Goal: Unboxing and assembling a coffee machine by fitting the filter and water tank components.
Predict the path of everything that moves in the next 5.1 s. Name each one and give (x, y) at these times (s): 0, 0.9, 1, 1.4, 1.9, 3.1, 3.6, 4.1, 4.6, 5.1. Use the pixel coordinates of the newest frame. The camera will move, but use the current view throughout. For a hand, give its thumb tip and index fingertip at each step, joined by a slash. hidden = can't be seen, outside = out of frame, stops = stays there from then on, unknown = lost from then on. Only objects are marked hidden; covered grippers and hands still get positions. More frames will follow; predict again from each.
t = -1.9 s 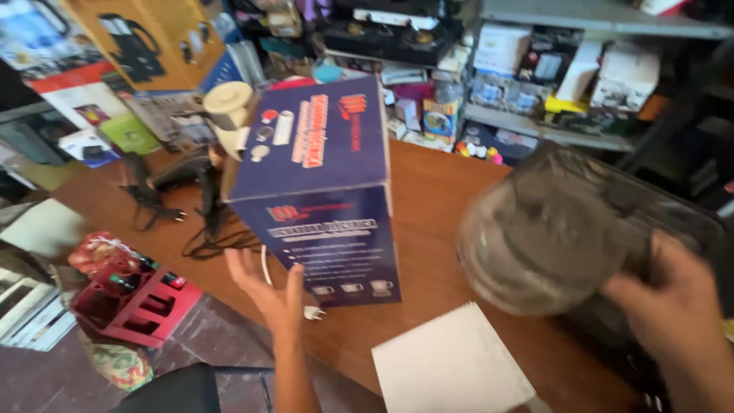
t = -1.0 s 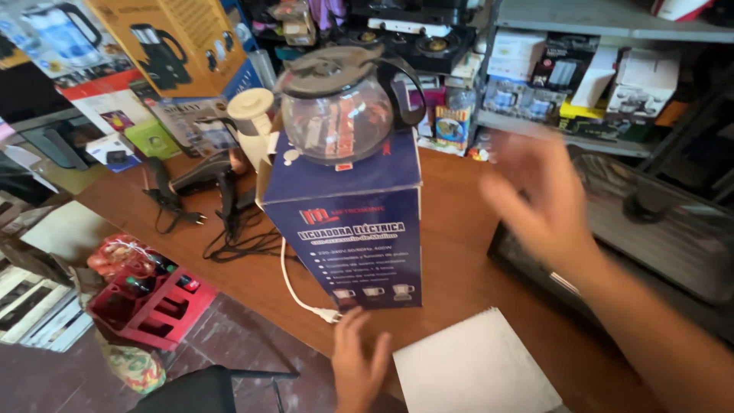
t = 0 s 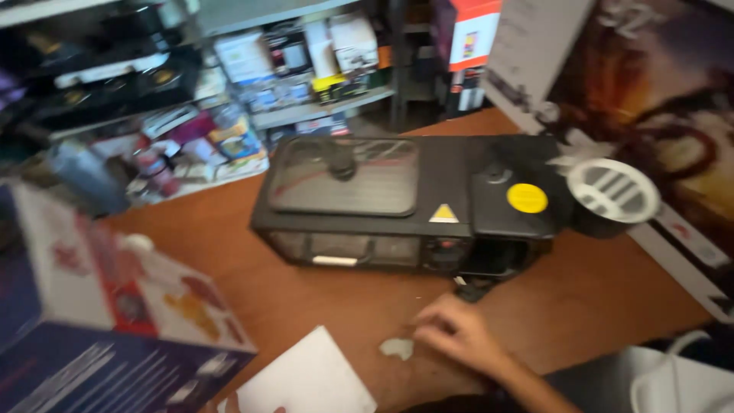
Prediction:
white spiral notebook: (307, 381) (299, 409) stops
black coffee machine with oven and griddle: (407, 206) (407, 206) (407, 206) (407, 206) (408, 203) (409, 204) (380, 223) (361, 226) (349, 218) (366, 222)
left hand: (303, 388)/(255, 363) (360, 291)/(330, 251) (358, 289)/(332, 254) (361, 292)/(331, 256) (363, 291)/(332, 256) (353, 264)/(330, 259) (275, 249)/(277, 247) (281, 248)/(272, 241) (276, 231)/(265, 222) (284, 196)/(283, 197)
right hand: (416, 333)/(416, 321) (500, 289)/(529, 243) (525, 273)/(563, 246) (494, 272)/(500, 248) (455, 295)/(463, 250) (556, 240)/(580, 247) (483, 367)/(482, 317) (531, 222)/(526, 176) (475, 261)/(466, 216) (484, 297)/(482, 243)

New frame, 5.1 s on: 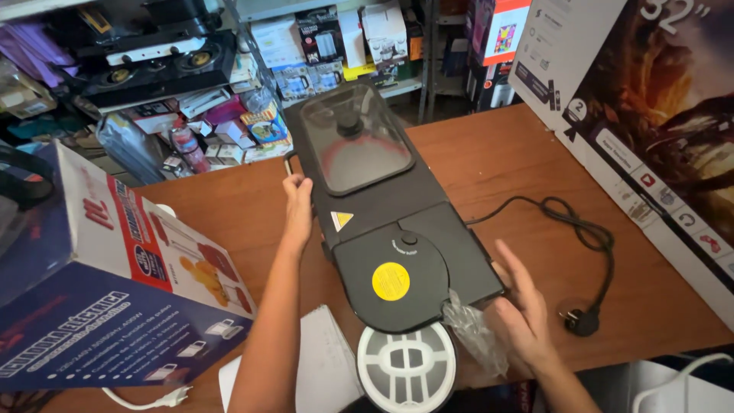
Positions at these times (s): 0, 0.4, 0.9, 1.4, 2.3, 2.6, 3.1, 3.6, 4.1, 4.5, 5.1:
clear plastic bag: (475, 333) (475, 333) (475, 333) (475, 333) (475, 333) (475, 333) (475, 333) (475, 333) (475, 333) (444, 366) (445, 360)
left hand: (306, 180)/(306, 182) (308, 163)/(313, 161) (336, 219)/(313, 198) (333, 270)/(301, 239) (408, 340)/(412, 314) (406, 337)/(409, 316) (387, 337)/(361, 277) (396, 334)/(357, 279) (412, 351)/(384, 294) (431, 338)/(438, 329) (411, 327)/(410, 328)
right hand: (498, 299)/(501, 244) (461, 324)/(466, 271) (450, 312)/(444, 255) (457, 333)/(451, 250) (441, 254)/(408, 245) (417, 241)/(387, 244) (406, 247)/(389, 246) (423, 279)/(396, 251) (426, 284)/(398, 254) (422, 285)/(397, 251) (425, 276)/(395, 250)

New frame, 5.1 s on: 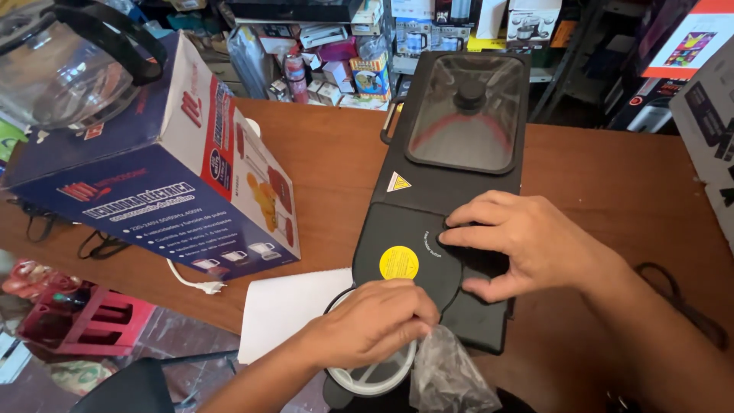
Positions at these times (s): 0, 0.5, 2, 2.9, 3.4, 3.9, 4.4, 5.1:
clear plastic bag: (450, 373) (440, 370) (412, 377) (355, 356) stops
left hand: (426, 326)/(426, 325) (416, 328)/(421, 327) (442, 345)/(404, 336) (387, 288)/(420, 244) (438, 240)/(421, 220) (435, 241)/(432, 213) (435, 240)/(439, 210) (425, 240)/(437, 238)
right hand: (464, 281)/(443, 241) (454, 287)/(440, 238) (454, 284)/(442, 226) (449, 281)/(482, 245) (447, 280)/(484, 244) (446, 277)/(482, 243) (442, 272)/(475, 241) (449, 271)/(472, 231)

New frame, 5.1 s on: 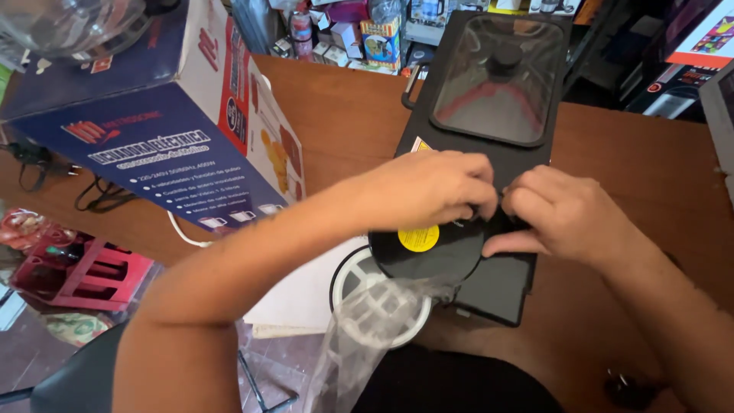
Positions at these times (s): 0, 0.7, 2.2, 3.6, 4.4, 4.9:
black coffee machine with oven and griddle: (476, 161) (476, 161) (460, 166) (473, 162) (481, 164) (475, 157)
clear plastic bag: (367, 335) (394, 288) (432, 250) (452, 274) (465, 257) (456, 251)
left hand: (467, 215)/(482, 215) (392, 289)/(372, 277) (431, 232)/(417, 209) (445, 308)/(494, 214) (477, 271)/(503, 193) (535, 251)/(505, 200)
right hand: (485, 249)/(515, 210) (514, 250)/(515, 224) (455, 297)/(472, 290) (491, 320)/(532, 298) (496, 311)/(534, 296) (471, 306)/(535, 288)

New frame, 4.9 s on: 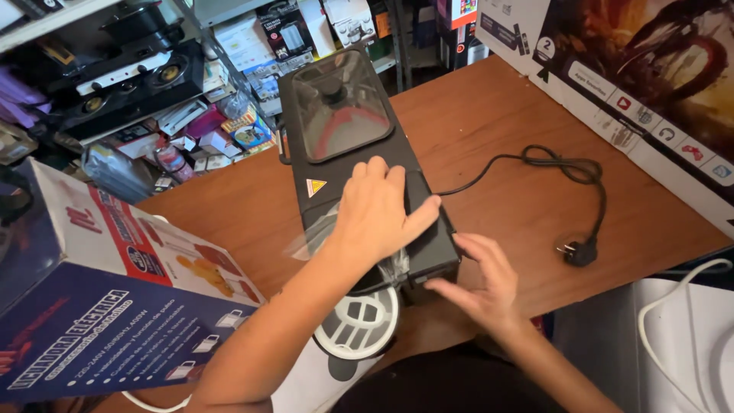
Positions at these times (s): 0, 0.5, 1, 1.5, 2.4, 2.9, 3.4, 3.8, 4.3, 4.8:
clear plastic bag: (373, 252) (373, 252) (373, 252) (373, 252) (379, 265) (381, 267) (342, 305) stops
left hand: (436, 208)/(395, 188) (429, 190)/(394, 180) (426, 180)/(396, 177) (437, 175)/(423, 116) (375, 269)/(365, 272) (367, 260)/(347, 275) (324, 263)/(299, 242) (327, 242)/(336, 237) (341, 233)/(347, 224) (333, 229)/(318, 248)
right hand: (429, 279)/(457, 233) (426, 286)/(459, 242) (428, 283)/(455, 239) (448, 259)/(489, 206) (493, 268)/(514, 209) (487, 241)/(502, 209) (507, 245)/(510, 202) (510, 246)/(514, 201) (527, 252)/(530, 200) (530, 256)/(535, 205)

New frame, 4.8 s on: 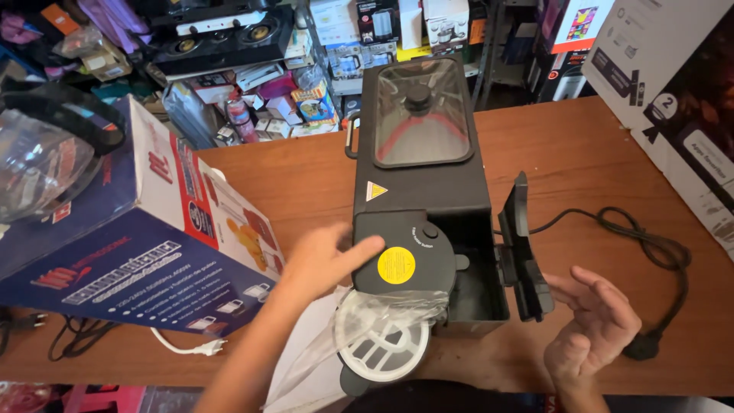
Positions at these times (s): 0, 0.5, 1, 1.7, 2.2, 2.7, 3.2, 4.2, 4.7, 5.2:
clear plastic bag: (365, 324) (365, 324) (365, 324) (365, 324) (365, 324) (365, 324) (425, 310) (406, 374) outside outside
left hand: (379, 241)/(358, 251) (396, 243)/(423, 232) (406, 246)/(422, 233) (394, 231)/(431, 210) (402, 241)/(434, 220) (421, 334)/(455, 252) (420, 326)/(410, 319) (386, 300)/(397, 278) (390, 321)/(418, 265) (407, 336)/(443, 300)
right hand: (582, 341)/(603, 287) (563, 301)/(577, 271) (562, 301)/(573, 271) (563, 301)/(575, 269) (566, 299)/(577, 268) (570, 298)/(579, 267) (569, 293)/(579, 264) (592, 342)/(625, 356) (437, 384)/(439, 366) (476, 378)/(458, 366)

